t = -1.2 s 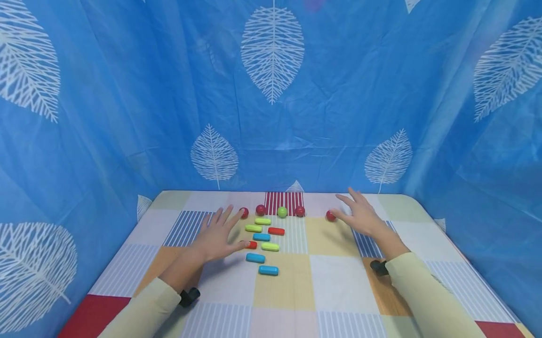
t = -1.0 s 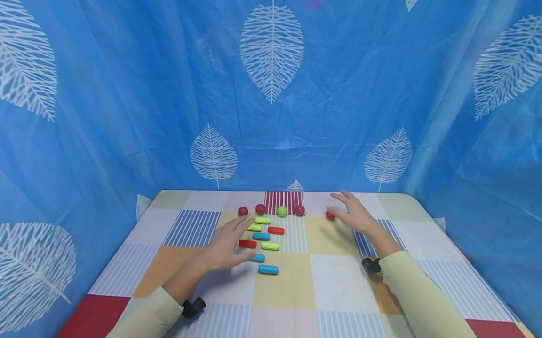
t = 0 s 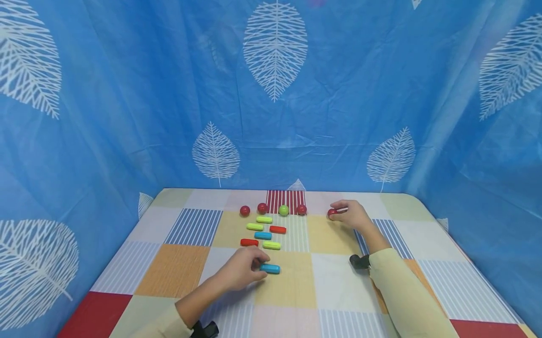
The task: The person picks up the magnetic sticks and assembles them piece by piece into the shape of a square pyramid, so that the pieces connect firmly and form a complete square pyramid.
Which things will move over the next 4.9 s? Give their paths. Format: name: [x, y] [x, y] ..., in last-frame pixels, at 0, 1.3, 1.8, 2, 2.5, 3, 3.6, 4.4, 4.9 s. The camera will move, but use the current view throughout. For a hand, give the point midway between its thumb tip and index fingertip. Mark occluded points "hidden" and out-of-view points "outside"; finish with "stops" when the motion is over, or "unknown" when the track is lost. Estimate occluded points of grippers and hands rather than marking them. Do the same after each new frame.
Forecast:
red magnetic ball: [332, 214] [333, 222] [332, 236] [331, 242] [330, 253] [330, 255] [333, 252] [335, 246] [335, 246]
blue magnetic stick: [270, 269] [279, 266] [294, 253] [300, 252] [310, 252] [315, 255] [318, 252] [320, 247] [320, 246]
left hand: [270, 271] [280, 270] [297, 256] [302, 254] [311, 254] [316, 256] [302, 221] [289, 210] [289, 211]
right hand: [333, 213] [333, 223] [335, 238] [333, 243] [331, 255] [331, 257] [335, 254] [336, 247] [337, 247]

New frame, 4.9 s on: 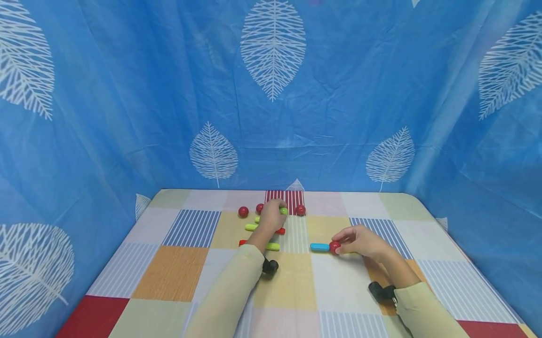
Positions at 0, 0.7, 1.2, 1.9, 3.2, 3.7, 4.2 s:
red magnetic ball: [335, 247] [335, 246] [335, 247] [334, 254] [335, 259] [345, 260] [342, 262]
blue magnetic stick: [319, 247] [320, 246] [320, 246] [319, 253] [317, 254] [329, 248] [335, 247]
green magnetic ball: [285, 211] [292, 215] [297, 233] [301, 251] [304, 251] [318, 239] [329, 236]
left hand: [288, 211] [297, 215] [302, 235] [306, 252] [266, 262] [263, 263] [269, 261]
right hand: [336, 248] [336, 248] [337, 248] [335, 255] [319, 254] [331, 246] [334, 246]

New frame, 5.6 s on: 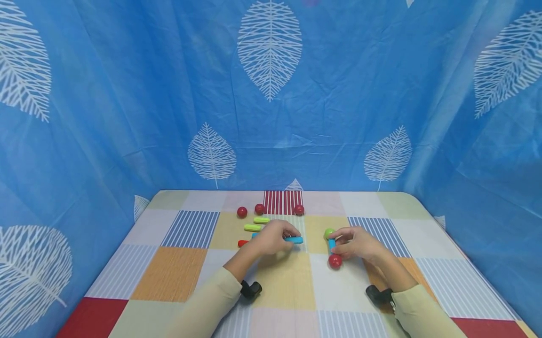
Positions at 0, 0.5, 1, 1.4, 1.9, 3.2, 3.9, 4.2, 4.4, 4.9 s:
blue magnetic stick: [294, 240] [304, 237] [309, 233] [314, 232] stops
red magnetic ball: [299, 209] [299, 209] [299, 209] [299, 209] [299, 209] [299, 209] [300, 215] [299, 222] [297, 227] [300, 232]
left hand: [300, 243] [310, 239] [315, 234] [319, 233] [320, 233] [305, 210] [305, 217] [304, 222] [303, 228] [305, 235]

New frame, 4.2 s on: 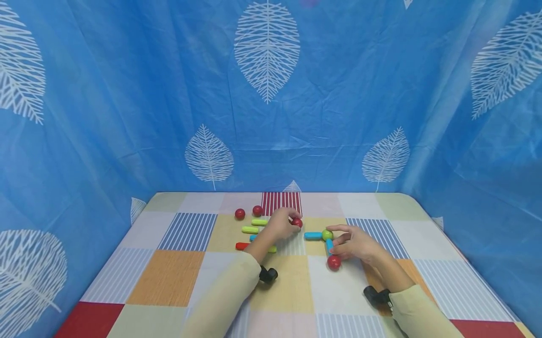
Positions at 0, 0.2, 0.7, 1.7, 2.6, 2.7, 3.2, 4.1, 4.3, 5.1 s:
red magnetic ball: [334, 262] [334, 262] [334, 262] [332, 268] [316, 239] [317, 240] stops
blue magnetic stick: [329, 247] [330, 247] [330, 247] [330, 252] [321, 253] [321, 252] [320, 254] stops
green magnetic ball: [327, 236] [328, 235] [328, 235] [327, 239] [327, 267] [325, 268] stops
blue magnetic stick: [313, 236] [313, 236] [314, 236] [314, 238] [312, 271] stops
red magnetic ball: [297, 223] [295, 229] [299, 234] [300, 236] [296, 273] [293, 271] stops
left hand: [303, 224] [302, 230] [304, 236] [303, 244] [301, 279] [298, 275] [295, 272] [268, 253] [256, 245] [250, 248]
right hand: [330, 242] [331, 242] [330, 242] [328, 237] [328, 267] [325, 268] [322, 271] [327, 268] [328, 258] [321, 240]

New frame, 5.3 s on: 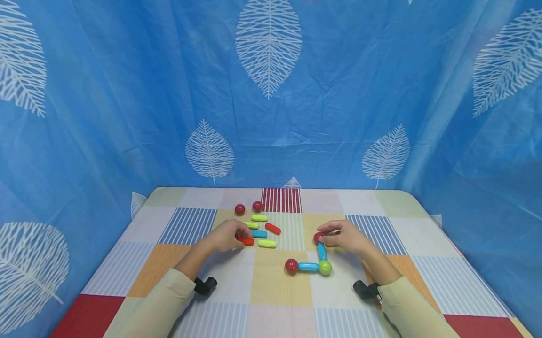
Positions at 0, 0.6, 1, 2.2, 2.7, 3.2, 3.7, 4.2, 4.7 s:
red magnetic stick: [246, 241] [247, 241] [256, 240] [295, 237] [302, 238] stops
left hand: [250, 245] [252, 244] [261, 243] [300, 241] [307, 242] [310, 242] [285, 215] [267, 204] [264, 208]

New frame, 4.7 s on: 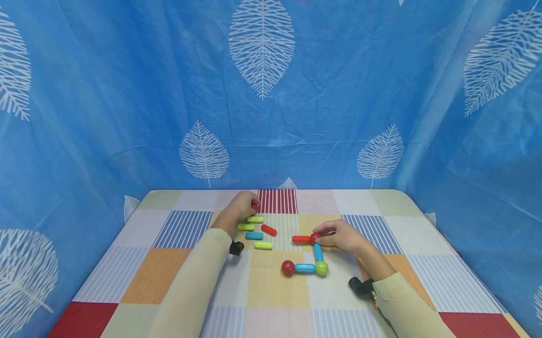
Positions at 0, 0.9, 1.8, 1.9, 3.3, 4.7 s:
red magnetic ball: [256, 207] [273, 215] [283, 236] [283, 237] stops
lime green magnetic stick: [263, 245] [263, 245] [263, 245] [263, 245] [265, 247] [274, 254]
left hand: [260, 209] [278, 217] [288, 239] [288, 240] [269, 249] [281, 252]

